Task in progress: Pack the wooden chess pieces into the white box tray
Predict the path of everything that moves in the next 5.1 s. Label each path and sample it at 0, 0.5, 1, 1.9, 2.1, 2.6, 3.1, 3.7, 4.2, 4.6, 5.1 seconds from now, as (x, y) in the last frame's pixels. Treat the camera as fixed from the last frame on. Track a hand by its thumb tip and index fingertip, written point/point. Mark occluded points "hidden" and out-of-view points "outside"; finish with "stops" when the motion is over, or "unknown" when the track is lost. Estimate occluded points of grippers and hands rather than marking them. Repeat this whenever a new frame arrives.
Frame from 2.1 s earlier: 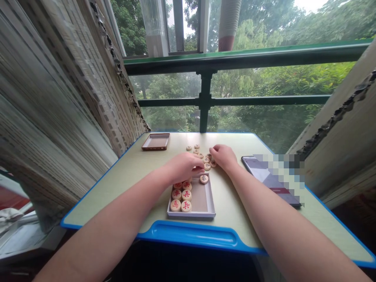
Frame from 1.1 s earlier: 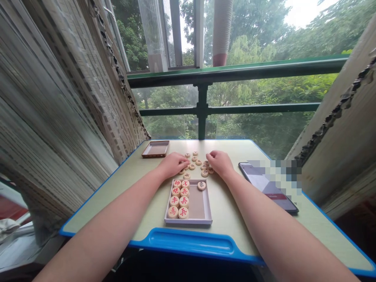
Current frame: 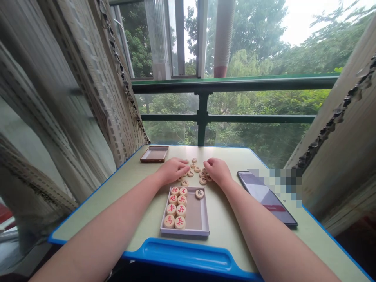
round wooden chess piece with black character: hidden hidden hidden (193, 166) (199, 177) (198, 187) (198, 190) stops
left hand: (188, 167)/(188, 171) (186, 166)/(186, 168) (185, 165)/(188, 165) (195, 168)/(194, 162) (200, 182)/(201, 175) (200, 187)/(201, 183) (200, 187)/(202, 184) (199, 190)/(200, 188) (199, 196)/(201, 192) (197, 196)/(198, 187) (195, 195)/(203, 183)

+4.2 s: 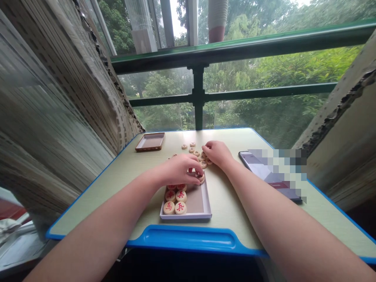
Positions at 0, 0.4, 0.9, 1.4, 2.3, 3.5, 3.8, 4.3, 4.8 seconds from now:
left hand: (200, 182)/(202, 178) (199, 182)/(199, 173) (196, 181)/(204, 168) (201, 179)/(196, 176) (199, 181)/(197, 175) (175, 147)/(177, 146) (172, 158)/(180, 156) (173, 156)/(185, 153) (175, 158)/(185, 151)
right hand: (204, 146)/(204, 151) (204, 147)/(204, 151) (204, 147)/(204, 151) (203, 147)/(204, 151) (203, 148)/(204, 152) (204, 144)/(202, 146) (195, 150)/(195, 154) (192, 153)/(190, 158) (201, 152)/(196, 152)

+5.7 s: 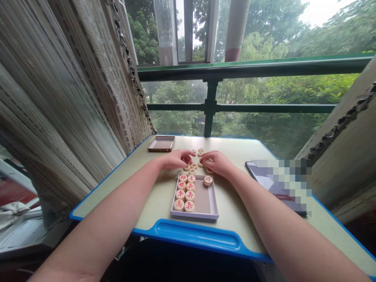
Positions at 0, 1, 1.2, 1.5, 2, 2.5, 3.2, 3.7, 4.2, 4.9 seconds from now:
round wooden chess piece with black character: hidden (188, 160) (190, 157) (195, 161) (204, 187) (205, 192) (206, 190) stops
left hand: (184, 167)/(197, 158) (192, 163)/(191, 160) (191, 161)/(190, 158) (196, 164)/(194, 160) (205, 192)/(198, 184) (206, 198)/(200, 189) (209, 195)/(201, 187) (206, 194)/(199, 190) (205, 188)/(197, 187) (212, 192)/(199, 189)

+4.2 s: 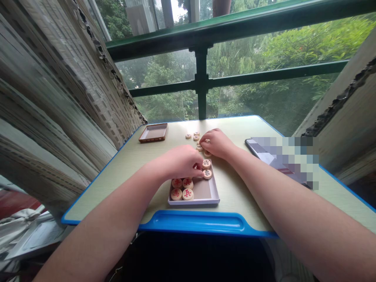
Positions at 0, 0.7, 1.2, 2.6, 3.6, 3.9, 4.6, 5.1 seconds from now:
left hand: (203, 173)/(195, 173) (211, 176)/(197, 174) (210, 164)/(208, 161) (193, 140)/(195, 137) (188, 134)/(193, 139) (185, 130)/(192, 138) (186, 139)/(193, 142) (190, 142)/(195, 141)
right hand: (202, 142)/(200, 145) (202, 142)/(200, 144) (201, 142)/(199, 144) (209, 135)/(203, 138) (205, 137)/(195, 134) (200, 141)/(194, 141) (212, 140)/(211, 144) (218, 154)/(214, 148)

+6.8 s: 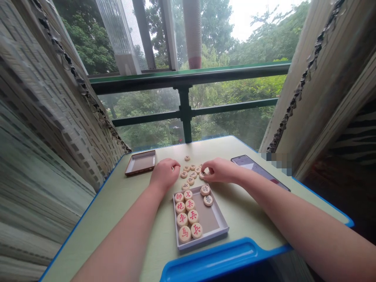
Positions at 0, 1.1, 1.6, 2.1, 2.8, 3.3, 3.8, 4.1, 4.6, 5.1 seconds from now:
round wooden chess piece with black character: (203, 175) (209, 198) stops
round wooden chess piece with black character: hidden hidden hidden hidden hidden hidden (191, 181) (191, 180) (198, 173) (207, 175)
left hand: (177, 166)/(181, 169) (195, 182)/(204, 180) (202, 201)/(208, 177) (200, 189)/(204, 178) (202, 190)/(205, 181) (199, 187)/(203, 180) (190, 179)/(193, 178) (193, 179)/(192, 178) (201, 172)/(199, 168) (207, 171)/(206, 171)
right hand: (205, 177)/(202, 173) (215, 202)/(205, 195) (214, 202)/(205, 199) (213, 202)/(207, 200) (212, 200)/(206, 195) (213, 201)/(208, 198) (214, 193)/(208, 191) (214, 188)/(210, 189) (212, 180)/(207, 178) (210, 179)/(207, 172)

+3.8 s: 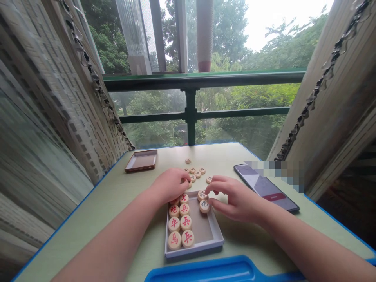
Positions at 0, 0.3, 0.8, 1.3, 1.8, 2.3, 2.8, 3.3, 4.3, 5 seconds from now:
round wooden chess piece with black character: (189, 184) (189, 184) (197, 176) (205, 179) (206, 179) (206, 214) (204, 225) (204, 227) (205, 222) (207, 221)
left hand: (188, 182)/(192, 182) (191, 182)/(190, 182) (199, 176)/(198, 172) (206, 175)/(205, 175) (206, 177)/(203, 177) (197, 172)/(195, 174) (198, 177)/(196, 182) (194, 176)/(192, 181) (187, 171)/(183, 178) (186, 171)/(182, 176)
right hand: (211, 199)/(205, 197) (212, 195)/(207, 195) (210, 186)/(206, 183) (208, 184)/(206, 176) (209, 184)/(207, 176) (214, 219)/(208, 210) (210, 230)/(203, 224) (210, 229)/(203, 225) stops

